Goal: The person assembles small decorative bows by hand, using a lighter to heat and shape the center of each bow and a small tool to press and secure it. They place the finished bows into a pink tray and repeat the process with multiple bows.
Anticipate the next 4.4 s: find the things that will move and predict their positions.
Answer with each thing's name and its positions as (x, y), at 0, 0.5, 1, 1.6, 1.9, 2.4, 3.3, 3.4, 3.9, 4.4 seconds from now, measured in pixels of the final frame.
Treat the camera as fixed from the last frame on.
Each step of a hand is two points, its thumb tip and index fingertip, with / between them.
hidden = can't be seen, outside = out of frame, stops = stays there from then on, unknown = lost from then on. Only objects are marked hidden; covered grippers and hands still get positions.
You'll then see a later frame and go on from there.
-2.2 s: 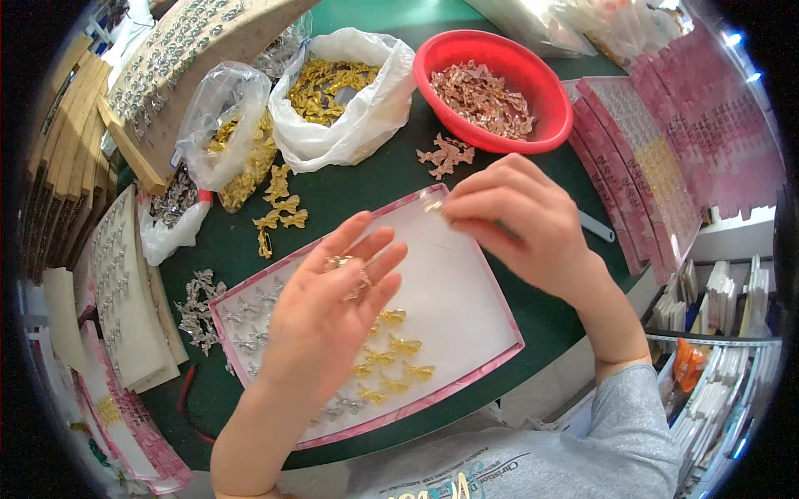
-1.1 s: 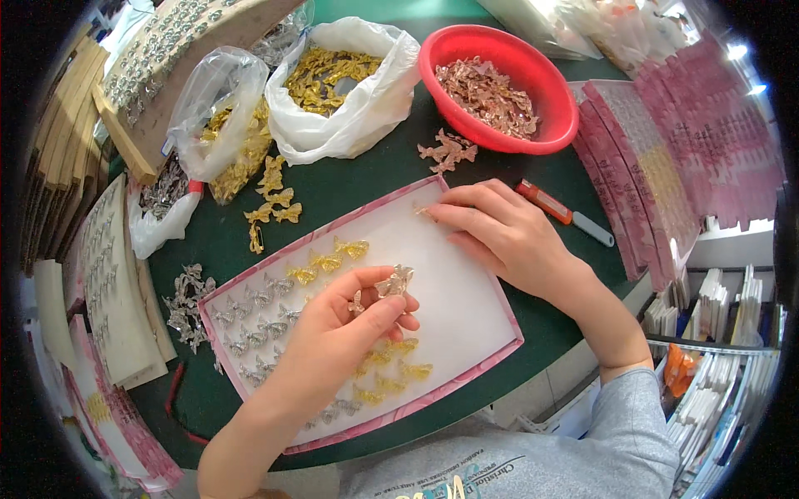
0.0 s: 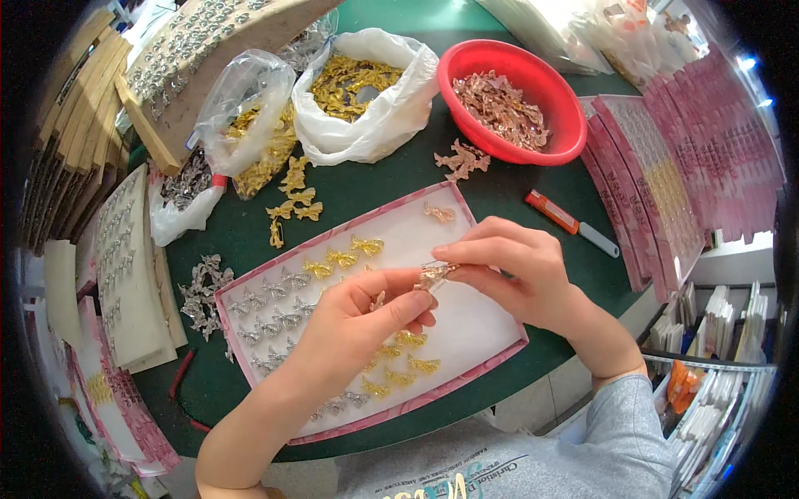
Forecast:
rose-gold bow: (433, 273) (459, 285) (443, 261) (443, 264) (443, 264) (440, 265) (439, 259) (439, 259) (437, 257) (450, 250)
rose-gold bow: (377, 302) (394, 292) (394, 286) (383, 288) (384, 286) (384, 287) (380, 282) (380, 282) (376, 281) (385, 296)
left hand: (424, 299)/(429, 277) (436, 288)/(443, 284) (437, 277)/(435, 261) (426, 279)/(430, 252) (426, 281)/(429, 251) (426, 282)/(429, 252) (421, 275)/(423, 252) (421, 273)/(424, 251) (419, 273)/(421, 250) (425, 293)/(428, 265)
right hand: (456, 276)/(447, 256) (469, 272)/(464, 267) (468, 263)/(456, 250) stops

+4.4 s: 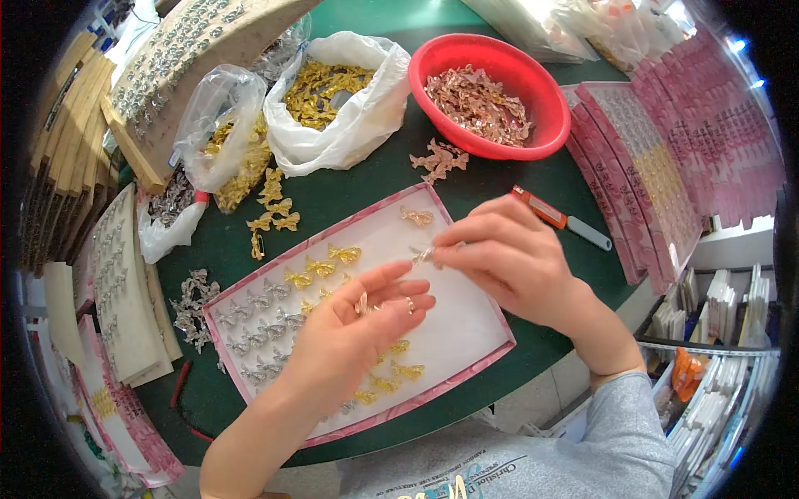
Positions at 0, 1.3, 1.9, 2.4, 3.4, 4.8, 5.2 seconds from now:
rose-gold bow: hidden (397, 306) (395, 295) (396, 293) (391, 289) (443, 273) (439, 276)
rose-gold bow: (363, 304) (336, 331) (333, 324) (335, 325) (332, 318) (419, 384) (423, 364)
left hand: (402, 300)/(407, 271) (386, 327)/(390, 292) (379, 310)/(385, 281) (380, 314)/(382, 278) (374, 304)/(377, 278) (419, 380)/(432, 359) (409, 357)/(427, 343)
right hand: (460, 263)/(454, 252) (423, 301)/(413, 293) (424, 292)/(418, 284) (426, 288)/(418, 284) (435, 272)/(408, 279) (472, 285)/(468, 274) (480, 300)/(466, 278)

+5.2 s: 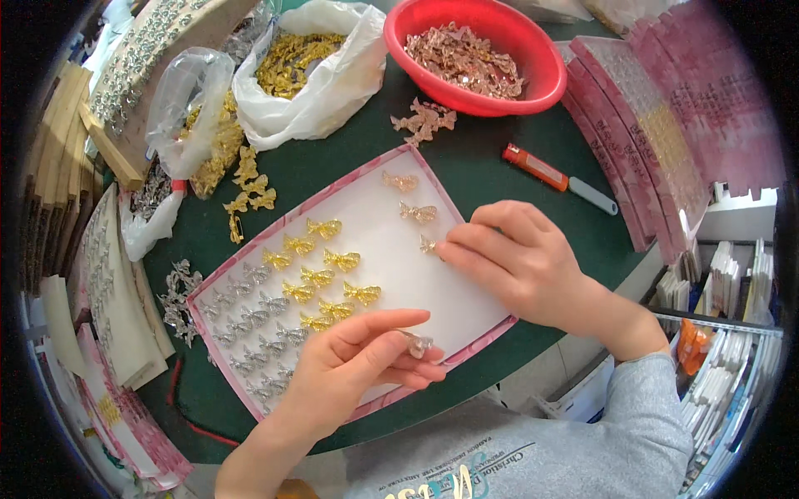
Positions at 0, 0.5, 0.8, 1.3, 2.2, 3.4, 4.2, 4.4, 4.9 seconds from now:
rose-gold bow: (431, 246) (435, 252) hidden hidden hidden hidden (472, 252) (472, 252) hidden
rose-gold bow: (417, 344) (403, 318) (385, 306) (363, 262) (391, 230) (387, 227) (433, 323) (449, 275) (481, 230)
orange lighter: (536, 167) (536, 167) (536, 167) (536, 167) (536, 167) (536, 167) (536, 167) (535, 164) (559, 220)
left hand: (400, 337)/(421, 320) (382, 325)/(396, 309) (370, 312)/(378, 285) (335, 281)/(343, 246) (369, 253)/(373, 215) (365, 248)/(369, 212) (420, 326)/(428, 321) (445, 285)/(450, 276) (477, 235)/(478, 221)
right hand: (479, 271)/(461, 246) (453, 289)/(446, 261) (411, 321)/(401, 298) (397, 270)/(372, 254) (431, 226)/(407, 219) (425, 217)/(406, 219) (490, 271)/(492, 246) (537, 177)/(548, 163) (557, 236)/(544, 213)

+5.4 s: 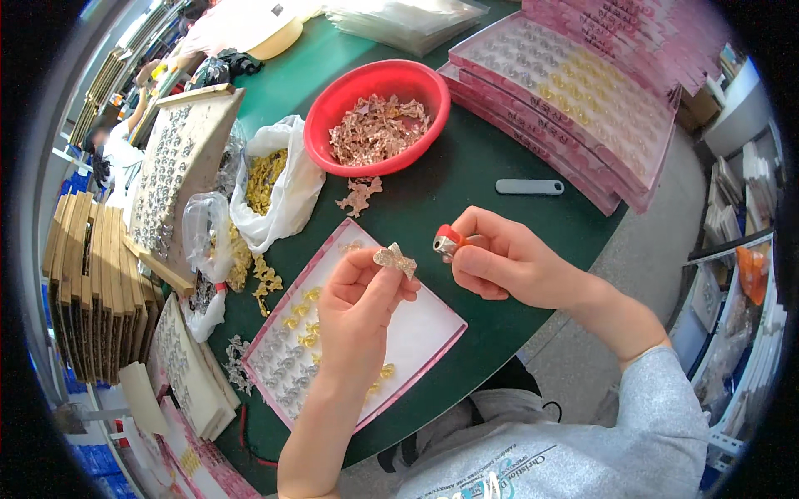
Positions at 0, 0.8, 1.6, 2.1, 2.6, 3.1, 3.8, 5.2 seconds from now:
rose-gold bow: (395, 261) (405, 265) (405, 266) (414, 265) (417, 265) (421, 265) (400, 289) (426, 297)
orange lighter: (457, 242) (448, 262) (441, 268) (445, 264) (440, 267) (439, 267) (481, 257) (496, 252)
small gray-blue cutter: (529, 187) (529, 187) (529, 187) (529, 187) (529, 187) (529, 187) (529, 187) (470, 297)
left hand: (389, 265)/(391, 253) (403, 277)/(394, 261) (403, 280)/(393, 262) (399, 276)/(410, 257) (406, 277)/(420, 257) (411, 277)/(421, 255) (393, 292)/(399, 281) (417, 301)/(427, 298)
right hand: (465, 238)/(452, 275) (440, 236)/(454, 279) (437, 244)/(452, 281) (452, 246)/(472, 259) (442, 256)/(469, 265) (449, 250)/(468, 258) (484, 249)/(494, 229) (486, 300)/(472, 284)

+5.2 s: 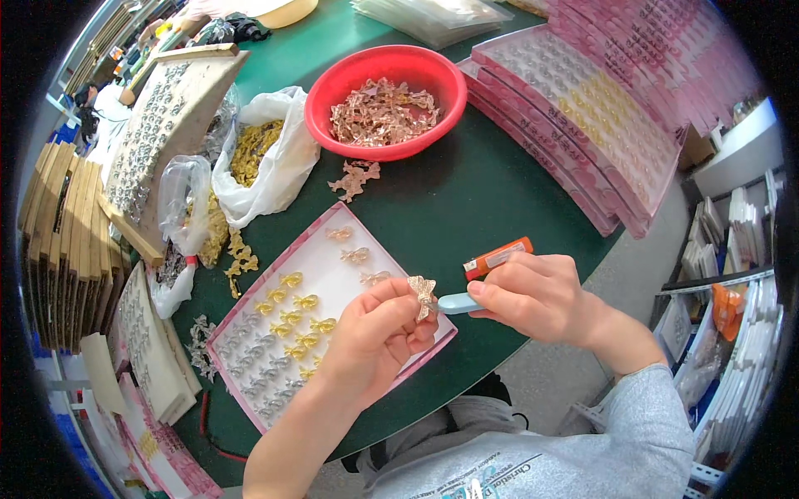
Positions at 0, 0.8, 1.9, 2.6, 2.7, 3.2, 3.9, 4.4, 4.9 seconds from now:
rose-gold bow: (422, 297) (445, 305) (439, 278) (447, 280) (447, 280) (446, 276) stops
small gray-blue cutter: (468, 302) (520, 268) (499, 275) (492, 299) (492, 300) (501, 295) (490, 295) stops
left hand: (412, 300)/(422, 298) (433, 306)/(448, 298) (411, 289)/(423, 279) (420, 292)/(430, 283) (419, 291)/(429, 282) stops
right hand: (482, 307)/(475, 289) (511, 285)/(514, 254) (498, 291)/(492, 260) (484, 320)/(492, 289) (483, 319)/(492, 288) (491, 312)/(503, 280) (482, 310)/(493, 284) stops

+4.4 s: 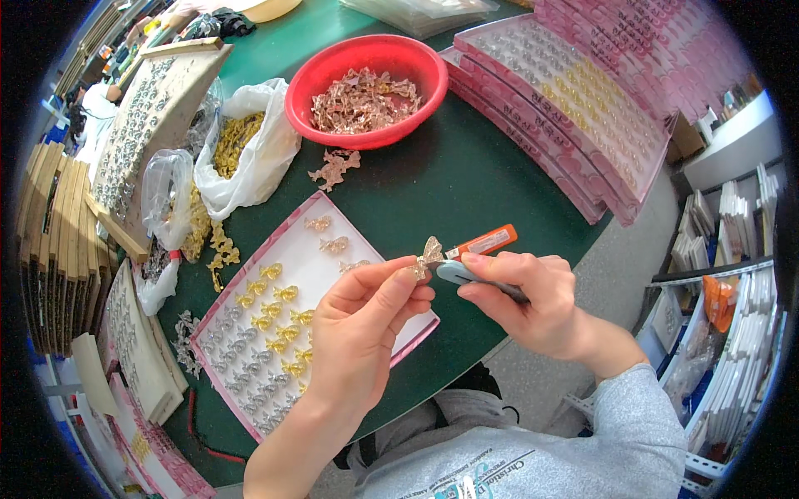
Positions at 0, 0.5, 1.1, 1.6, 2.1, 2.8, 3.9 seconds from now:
rose-gold bow: (427, 258) (424, 260) (419, 259) (421, 261) (422, 262) (416, 264) (406, 265)
small gray-blue cutter: (473, 278) (469, 279) (468, 279) (457, 282) (459, 285) (489, 187) (446, 283)
left hand: (399, 275)/(410, 262) (397, 276)/(407, 263) (394, 280)/(403, 265) (395, 281)/(404, 266) (398, 281)/(406, 267) (392, 282)/(401, 267) (380, 286)/(392, 269)
right hand: (465, 293)/(475, 265) (462, 293)/(471, 270) (460, 295)/(464, 259) (457, 296)/(457, 265) (453, 300)/(457, 268) (500, 196)/(489, 169) (443, 301)/(455, 275)

